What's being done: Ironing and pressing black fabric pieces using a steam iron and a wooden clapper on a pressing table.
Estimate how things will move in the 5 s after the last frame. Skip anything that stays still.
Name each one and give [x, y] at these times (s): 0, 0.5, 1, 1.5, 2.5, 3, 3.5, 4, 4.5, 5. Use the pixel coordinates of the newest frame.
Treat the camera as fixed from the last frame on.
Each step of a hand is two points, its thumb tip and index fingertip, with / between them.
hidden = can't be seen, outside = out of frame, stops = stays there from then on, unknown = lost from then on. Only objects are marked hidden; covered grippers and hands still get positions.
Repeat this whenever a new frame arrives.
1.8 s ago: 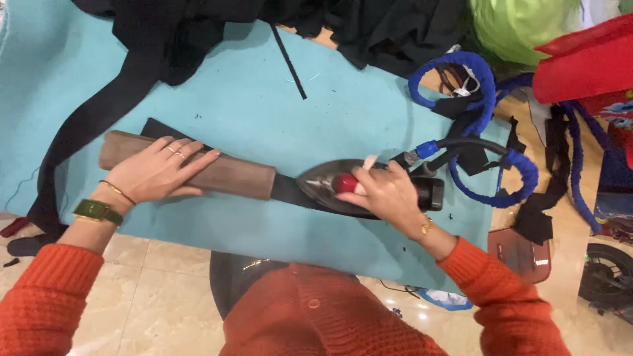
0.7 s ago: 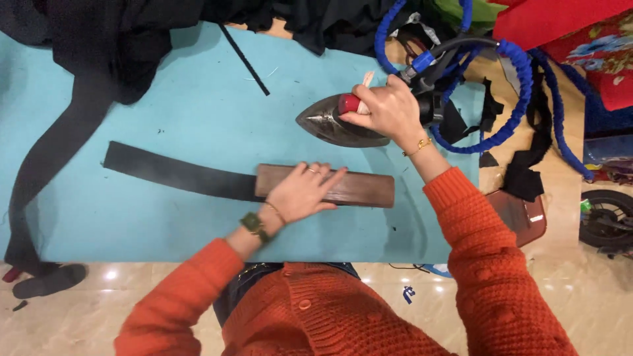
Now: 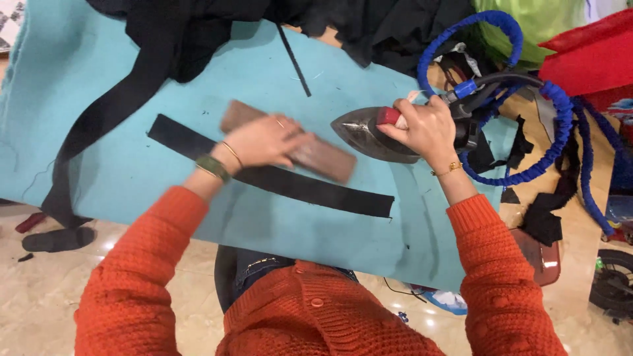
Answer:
wooden clapper block: [289, 141] [276, 121] [276, 121] [276, 121] [276, 121] [276, 121] [292, 55] [315, 30] stops
short black waistband strip: [267, 178] [238, 182] [169, 208] hidden hidden hidden hidden hidden hidden hidden
long black fabric strip: [101, 114] [101, 114] [101, 114] [140, 124] outside outside stops
black trouser leg panel: hidden hidden hidden hidden hidden [121, 99] [39, 73] [40, 83] [68, 145] [237, 176]
crumpled bundle of black fabric: [188, 30] [188, 30] [188, 30] outside outside outside outside [147, 42] stops
left hand: [296, 169]/[311, 135] [256, 172]/[250, 154] [218, 180]/[208, 178] [87, 171]/[43, 160] outside [65, 36]/[120, 52] outside/[15, 89] [10, 87]/outside [201, 169]/[200, 157] [215, 197]/[212, 177]
right hand: [378, 127]/[399, 110] [333, 194]/[332, 174] [333, 208]/[343, 212] [184, 34]/[178, 19] outside [207, 148]/[194, 105] [299, 79]/[279, 32] [305, 52]/outside [220, 179]/[188, 150] [434, 229]/[430, 211]

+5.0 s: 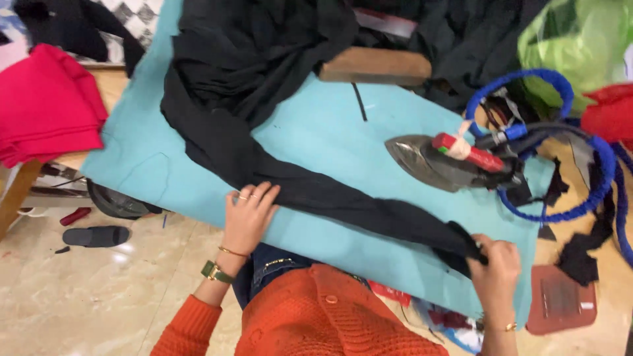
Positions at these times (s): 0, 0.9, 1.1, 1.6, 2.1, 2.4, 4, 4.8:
black trouser leg panel: [297, 188] [295, 217] [286, 219] [298, 223] [323, 230] [307, 224] [258, 219] [261, 201]
left hand: [277, 205]/[278, 187] [253, 256]/[240, 245] [269, 248]/[263, 240] [318, 187]/[318, 185] [296, 168]/[296, 164] [283, 160]/[283, 157] [168, 96]/[160, 93] [330, 208]/[335, 180]
right hand: [477, 256]/[474, 237] [434, 270]/[430, 262] [445, 293]/[441, 278] [442, 276]/[444, 270] [496, 263]/[501, 264] [491, 265]/[495, 255] [510, 270]/[513, 265] [433, 265]/[441, 242]

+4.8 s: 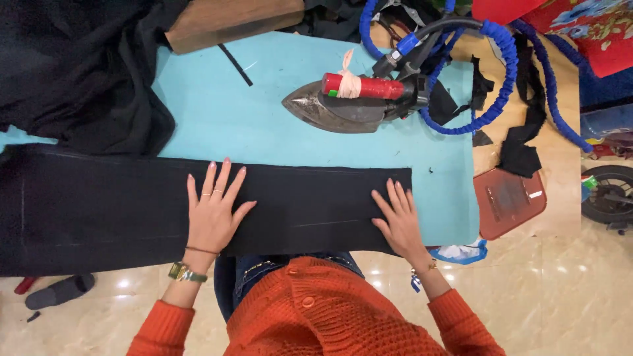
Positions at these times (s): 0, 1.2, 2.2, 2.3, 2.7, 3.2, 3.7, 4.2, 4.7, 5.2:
steam iron with red handle: [344, 104] [394, 177] [249, 179] [239, 179] [246, 180] [247, 180] [169, 173] [154, 161] [151, 156] [149, 158]
crumpled bundle of black fabric: [84, 74] [84, 74] [84, 74] [84, 74] [60, 64] outside [8, 55] stops
left hand: [244, 197]/[236, 167] [289, 189]/[261, 170] [157, 171]/[134, 159] [138, 155]/[102, 141] [82, 107]/[71, 102] [12, 60]/outside [101, 179]/[73, 168] [189, 229]/[168, 221] [267, 243]/[244, 222] [270, 232]/[241, 212]
right hand: [374, 214]/[376, 189] [387, 184]/[392, 162] [211, 190]/[235, 163] [199, 186]/[226, 161] [210, 184]/[232, 157] [215, 186]/[232, 155] [117, 180]/[154, 155] [83, 161]/[125, 137] [84, 163]/[114, 129] [78, 168]/[110, 128]

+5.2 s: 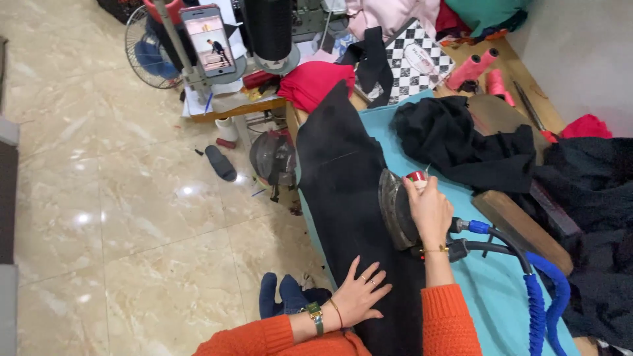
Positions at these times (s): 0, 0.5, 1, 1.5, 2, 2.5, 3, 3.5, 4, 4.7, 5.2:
steam iron with red handle: [409, 209] [405, 219] [400, 198] [401, 191] [398, 189] [406, 211] [448, 298] [455, 307] outside outside outside
left hand: [383, 317]/[391, 285] [378, 318]/[390, 286] [371, 308]/[384, 279] [362, 292]/[372, 264] [364, 296]/[377, 272] [365, 298]/[378, 274] [379, 326]/[399, 309] [380, 350]/[401, 338] outside/[415, 353] outside/[444, 337] [409, 341]/[427, 313]
right hand: [404, 180]/[427, 186] [399, 196]/[420, 203] [398, 170]/[418, 180] [398, 161]/[418, 173] [399, 159]/[416, 172] [405, 184]/[420, 186] [442, 282]/[462, 293] [446, 293]/[465, 301] outside outside outside

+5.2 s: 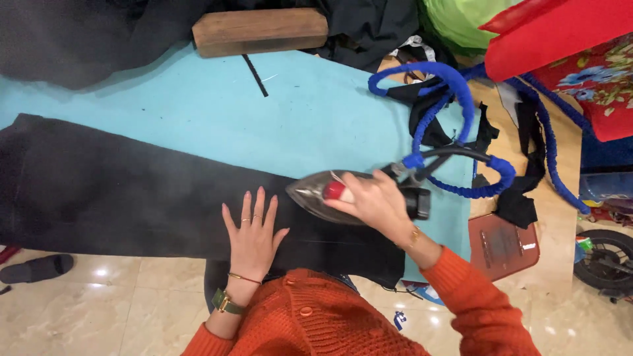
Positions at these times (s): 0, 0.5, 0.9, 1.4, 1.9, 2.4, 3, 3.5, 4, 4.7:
steam iron with red handle: [346, 198] [345, 188] [395, 199] [387, 151] [391, 137] stops
black trouser leg panel: [153, 203] [153, 203] [153, 203] [153, 203] [153, 203] [185, 201] [237, 218] [296, 220] [236, 274] [242, 207]
left hand: [289, 227]/[276, 197] [290, 241]/[282, 208] [289, 246]/[285, 212] [276, 247]/[265, 214] [77, 164]/[53, 137] [20, 145]/[38, 141] [85, 147]/[81, 146] [141, 166]/[134, 165] outside [186, 151]/[170, 124]
right hand: [327, 205]/[348, 185] [326, 199]/[342, 175] [381, 201]/[407, 185] [374, 134]/[398, 126] [390, 192]/[408, 180] [396, 216]/[409, 207] [511, 216]/[510, 222] [564, 250]/[558, 257] unknown

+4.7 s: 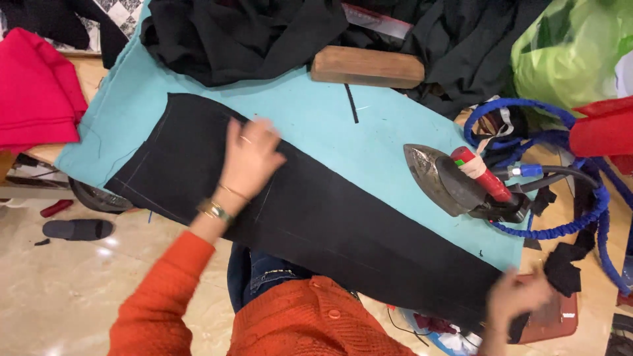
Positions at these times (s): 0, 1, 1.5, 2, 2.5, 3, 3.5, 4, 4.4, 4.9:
steam iron with red handle: [459, 183] [459, 183] [459, 183] [459, 183] [459, 183] [459, 183] [459, 183] [454, 182] [414, 181] [276, 147]
black trouser leg panel: [316, 220] [291, 220] [296, 217] [308, 220] stops
left hand: [279, 158]/[274, 133] [154, 113]/[153, 111] [164, 114]/[158, 112] [282, 170]/[274, 143] [307, 191]/[297, 161] [321, 193]/[302, 162] [266, 157]/[244, 138] [229, 143]/[210, 129] [255, 158]/[240, 138] [189, 128]/[174, 111]
right hand: [523, 271]/[532, 268] [273, 160]/[273, 151] [280, 162]/[282, 157] [302, 161]/[301, 150] [356, 187]/[357, 171] [377, 213]/[378, 191] [401, 221]/[405, 219] [453, 177]/[472, 167] [406, 171]/[414, 145] [242, 138]/[258, 122]

